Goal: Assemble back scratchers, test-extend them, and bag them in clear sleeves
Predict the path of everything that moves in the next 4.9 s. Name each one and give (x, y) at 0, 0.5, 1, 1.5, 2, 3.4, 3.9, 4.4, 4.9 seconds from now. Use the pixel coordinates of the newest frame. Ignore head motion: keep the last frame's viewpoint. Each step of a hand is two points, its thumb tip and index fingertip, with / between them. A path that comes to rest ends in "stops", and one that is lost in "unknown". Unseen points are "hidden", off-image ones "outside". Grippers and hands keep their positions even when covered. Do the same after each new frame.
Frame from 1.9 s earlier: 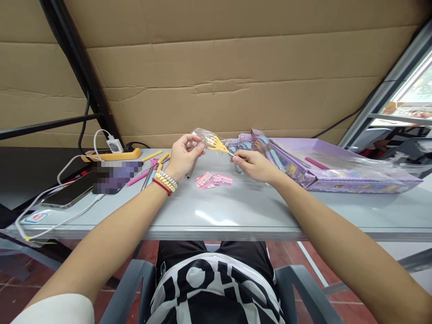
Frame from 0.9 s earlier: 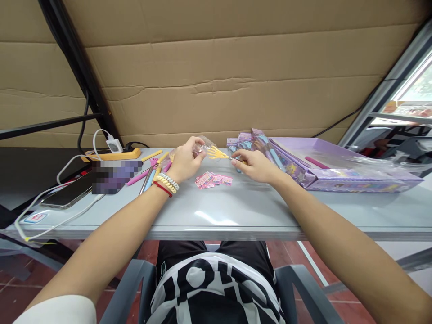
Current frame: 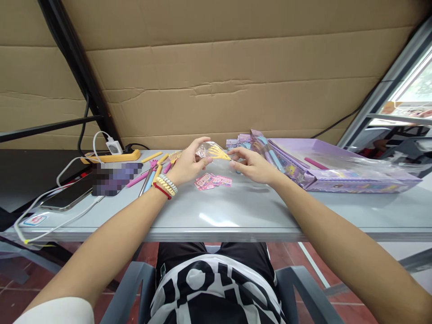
yellow back scratcher: (229, 158) (230, 154) (245, 149) (223, 155) (212, 156) (207, 151) (210, 155) stops
clear plastic sleeve: (210, 148) (206, 143) (241, 120) (211, 137) (196, 138) (188, 140) (187, 144) (172, 140) (167, 139)
left hand: (213, 160)/(211, 141) (220, 167)/(220, 142) (218, 165)/(214, 161) (216, 152)/(215, 154) (206, 139)/(203, 147) (224, 172)/(219, 168) (198, 136)/(200, 145) (214, 148)/(216, 156) (216, 154)/(218, 157)
right hand: (229, 164)/(227, 157) (229, 157)/(232, 165) (244, 141)/(245, 149) (222, 163)/(224, 167) (219, 180)/(223, 179) (222, 168)/(221, 166) (224, 173)/(223, 159) (219, 177)/(218, 158) (223, 159)/(230, 169)

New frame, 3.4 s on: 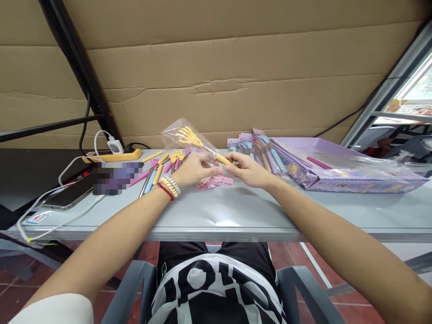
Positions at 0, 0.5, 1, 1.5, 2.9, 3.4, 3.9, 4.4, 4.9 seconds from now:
yellow back scratcher: (208, 150) (211, 154) (210, 158) (208, 156) (201, 152) (201, 153) stops
clear plastic sleeve: (189, 140) (188, 144) (173, 139) (168, 138) (187, 144) (189, 145) (193, 150) stops
left hand: (225, 171)/(220, 167) (198, 135)/(201, 144) (215, 148)/(217, 155) (217, 153)/(219, 157) (187, 128)/(191, 140) (205, 141)/(206, 153) (202, 137)/(205, 154) stops
right hand: (223, 167)/(222, 166) (225, 172)/(224, 158) (220, 176)/(219, 157) (224, 159)/(231, 168) (234, 177)/(230, 158) (231, 184)/(227, 166) (228, 182)/(227, 167) (226, 181)/(227, 165) (226, 178)/(229, 166)

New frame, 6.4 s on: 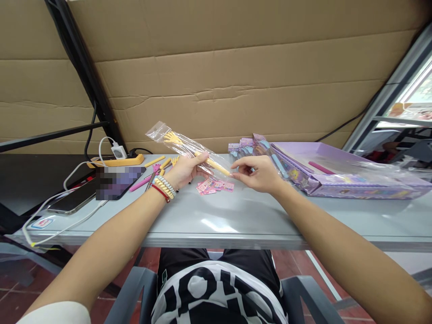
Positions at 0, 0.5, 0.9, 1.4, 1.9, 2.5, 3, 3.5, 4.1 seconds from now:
yellow back scratcher: (198, 156) (194, 153) (192, 152) (200, 159) (203, 160) (205, 160) (210, 166) (216, 155) (221, 154)
clear plastic sleeve: (191, 151) (189, 151) (188, 150) (193, 153) (197, 152) (199, 153) (204, 158) (212, 145) (220, 146)
left hand: (211, 153)/(211, 160) (206, 150)/(205, 156) (205, 149)/(205, 154) (216, 163)/(212, 167) (222, 167)/(218, 177) (223, 168)/(220, 171) (224, 167)/(219, 175) (231, 190)/(226, 175) (230, 185)/(228, 176)
right hand: (231, 173)/(232, 171) (237, 179)/(229, 166) (236, 177)/(229, 170) (229, 191)/(230, 190) (225, 190)/(226, 188) (224, 190)/(218, 171) (222, 191)/(228, 190) (219, 188)/(228, 186) (221, 185)/(228, 190)

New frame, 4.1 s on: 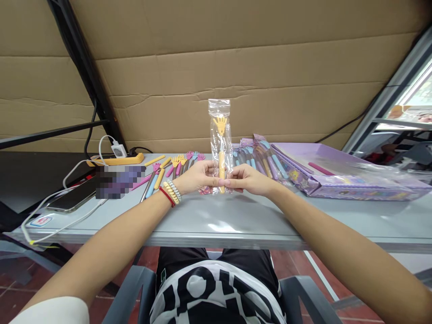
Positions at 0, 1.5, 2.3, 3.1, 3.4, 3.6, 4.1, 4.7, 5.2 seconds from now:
yellow back scratcher: (221, 154) (222, 146) (225, 173) (227, 180) stops
clear plastic sleeve: (221, 146) (227, 135) (229, 167) (232, 175) stops
pink label card: hidden (226, 184) (251, 151) (257, 151) (260, 150) (263, 147) (268, 145) (266, 147) (263, 152)
left hand: (230, 184)/(228, 176) (215, 175)/(216, 168) (219, 196)/(217, 193) (217, 207)/(213, 198) stops
right hand: (222, 185)/(229, 190) (221, 191)/(232, 187) (248, 154)/(252, 156) (255, 153)/(256, 155) (257, 154)/(259, 154) (261, 152)/(262, 149) (263, 148)/(272, 144) (261, 150)/(273, 144) (261, 148)/(264, 148)

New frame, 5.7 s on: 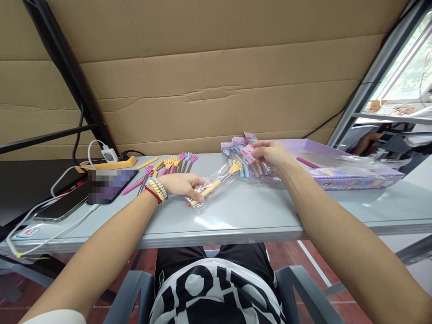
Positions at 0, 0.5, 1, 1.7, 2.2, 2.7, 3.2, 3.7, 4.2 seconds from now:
pink label card: (248, 153) (248, 154) (247, 155) (246, 157) (246, 158) stops
right hand: (251, 155)/(249, 150) (251, 155)/(248, 150) (248, 155)/(248, 150) (246, 153)/(247, 150) (248, 156)/(248, 151) (249, 155)/(249, 150) (243, 152)/(245, 155) (245, 165)/(244, 158) (246, 161)/(244, 155)

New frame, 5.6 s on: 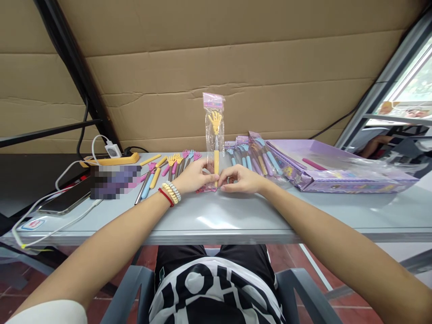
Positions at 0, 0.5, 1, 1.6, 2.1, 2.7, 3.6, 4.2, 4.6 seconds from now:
yellow back scratcher: (217, 149) (217, 154) (216, 154) (238, 143) (250, 154) (251, 155) (249, 150) stops
clear plastic sleeve: (215, 141) (215, 147) (212, 146) (236, 138) (248, 151) (249, 153) (248, 148) stops
pink label card: (214, 102) (207, 113) (198, 114) (228, 111) (242, 134) stops
left hand: (220, 178)/(216, 171) (224, 176)/(220, 162) (225, 175)/(221, 158) (222, 177)/(221, 164) (220, 182)/(220, 173) (218, 183)/(220, 175) (204, 181)/(200, 181) (204, 181)/(200, 181) (207, 186)/(204, 181)
right hand: (221, 190)/(219, 190) (217, 184)/(236, 188) (219, 181)/(237, 183) (243, 165)/(248, 173) (250, 163)/(254, 168) (249, 166)/(253, 163) (238, 168)/(239, 170) stops

